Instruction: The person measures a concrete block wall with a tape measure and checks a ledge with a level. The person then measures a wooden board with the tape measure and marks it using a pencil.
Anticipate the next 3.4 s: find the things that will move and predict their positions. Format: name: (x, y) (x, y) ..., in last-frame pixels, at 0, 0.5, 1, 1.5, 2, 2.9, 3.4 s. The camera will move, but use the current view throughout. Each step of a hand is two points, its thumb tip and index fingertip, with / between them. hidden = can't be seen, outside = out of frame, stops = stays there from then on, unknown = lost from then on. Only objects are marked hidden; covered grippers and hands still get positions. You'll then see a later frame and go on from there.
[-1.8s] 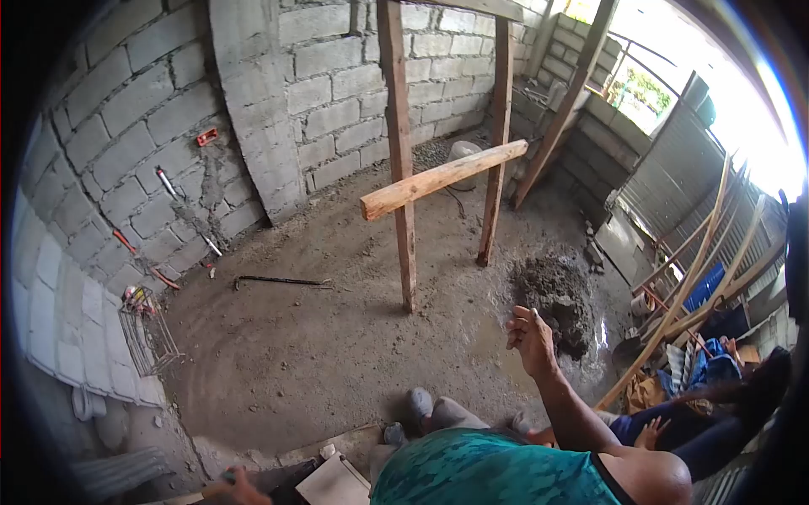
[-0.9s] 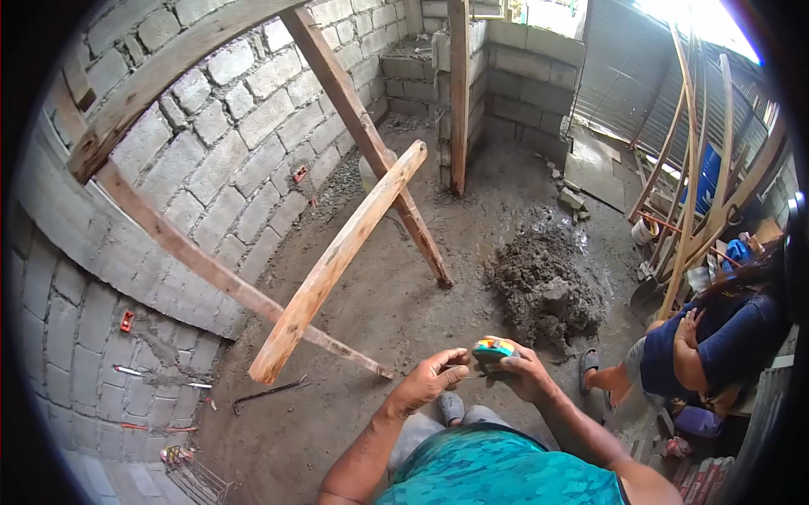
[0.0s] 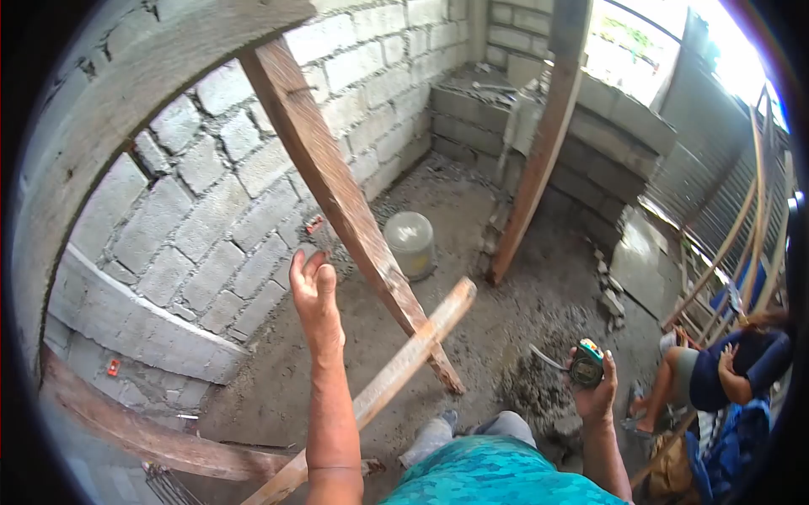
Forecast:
green and orange tape measure with yellow blade: (585, 364) (530, 214) (538, 155) (516, 126) (492, 125) (469, 118) (468, 118)
left hand: (325, 264)/(306, 251) (369, 186)/(313, 197) (362, 179)/(322, 185) (440, 124)/(427, 119) (415, 156)/(407, 156) (380, 169)/(373, 172) (347, 152)/(340, 156)
right hand: (612, 352)/(589, 344) (543, 196)/(519, 203) (545, 142)/(529, 154) (519, 119)/(509, 127) (493, 123)/(487, 125) (469, 115)/(466, 119) (466, 114)/(466, 120)

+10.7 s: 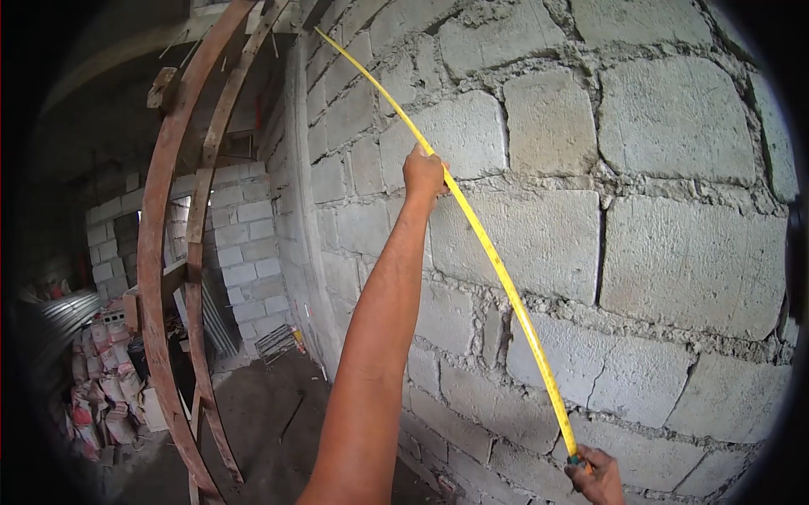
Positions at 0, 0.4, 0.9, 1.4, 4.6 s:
green and orange tape measure with yellow blade: (579, 463) (529, 424) (537, 472) (573, 494) (568, 496)
left hand: (436, 157)/(428, 146) (409, 156)/(404, 144) (359, 201)/(359, 204) (373, 305)/(376, 302) (381, 168)/(373, 165)
right hand: (569, 468)/(573, 448) (524, 428)/(531, 411) (563, 504)/(561, 494) outside outside

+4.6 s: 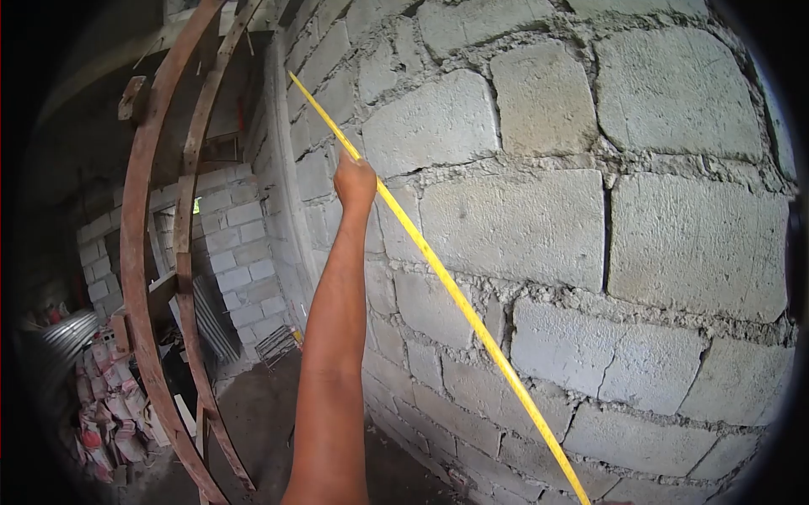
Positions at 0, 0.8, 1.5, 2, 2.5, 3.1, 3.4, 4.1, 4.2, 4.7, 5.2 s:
green and orange tape measure with yellow blade: (584, 499) (573, 485) (566, 502) outside (562, 495) (520, 456) (526, 479) (521, 416) (501, 416) (440, 331) (430, 277)
left hand: (363, 158)/(355, 156) (387, 150)/(372, 139) (356, 211)/(361, 211) (383, 327)/(377, 328) unknown
right hand: outside (574, 488)/(570, 474) outside/(588, 504) outside unknown

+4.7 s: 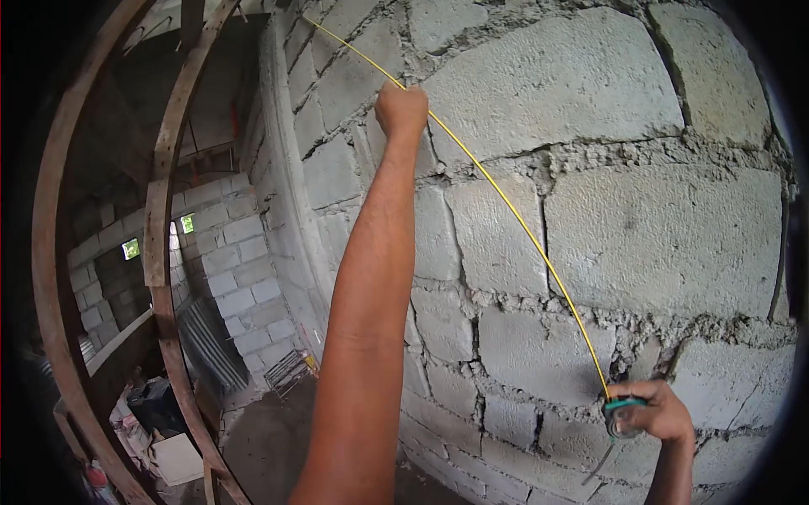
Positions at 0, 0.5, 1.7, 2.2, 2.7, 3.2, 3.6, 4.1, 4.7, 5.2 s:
green and orange tape measure with yellow blade: (624, 417) (588, 328) (481, 245) (475, 236) (474, 218) (517, 161) (558, 131) (559, 96) (557, 84) (559, 83)
left hand: (411, 89)/(401, 91) (404, 85)/(399, 87) (373, 113)/(362, 110) (375, 114)/(367, 111) (384, 109)/(370, 103) (392, 76)/(378, 68) (433, 43)/(417, 26) (444, 47)/(430, 38) (460, 40)/(434, 28) (468, 47)/(439, 30)
right hand: (619, 420)/(611, 394) (579, 328)/(565, 304) (469, 236)/(465, 229) (459, 226)/(460, 224) (459, 209)/(468, 205) (497, 149)/(505, 142) (534, 119)/(537, 113) (560, 96)/(561, 91) (563, 88)/(562, 82) (568, 95)/(568, 87)

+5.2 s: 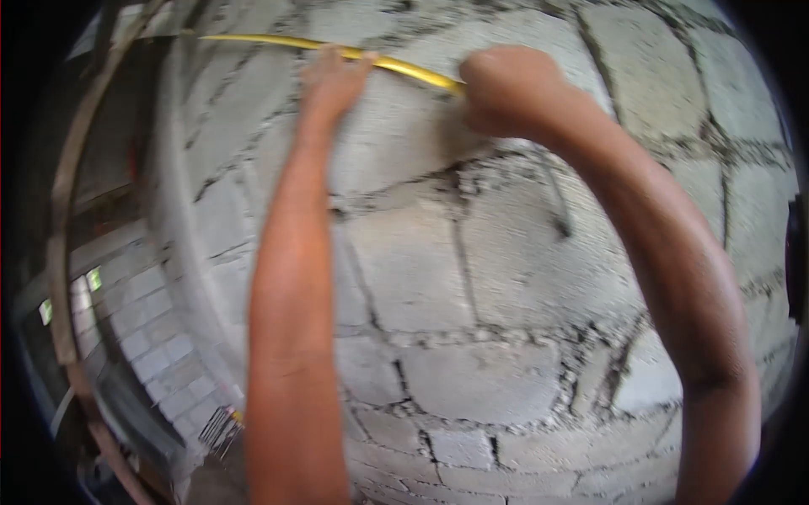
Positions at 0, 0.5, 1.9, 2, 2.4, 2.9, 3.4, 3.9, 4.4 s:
green and orange tape measure with yellow blade: (470, 93) hidden (754, 359) (758, 359) (759, 358) (756, 362) (765, 390) hidden hidden

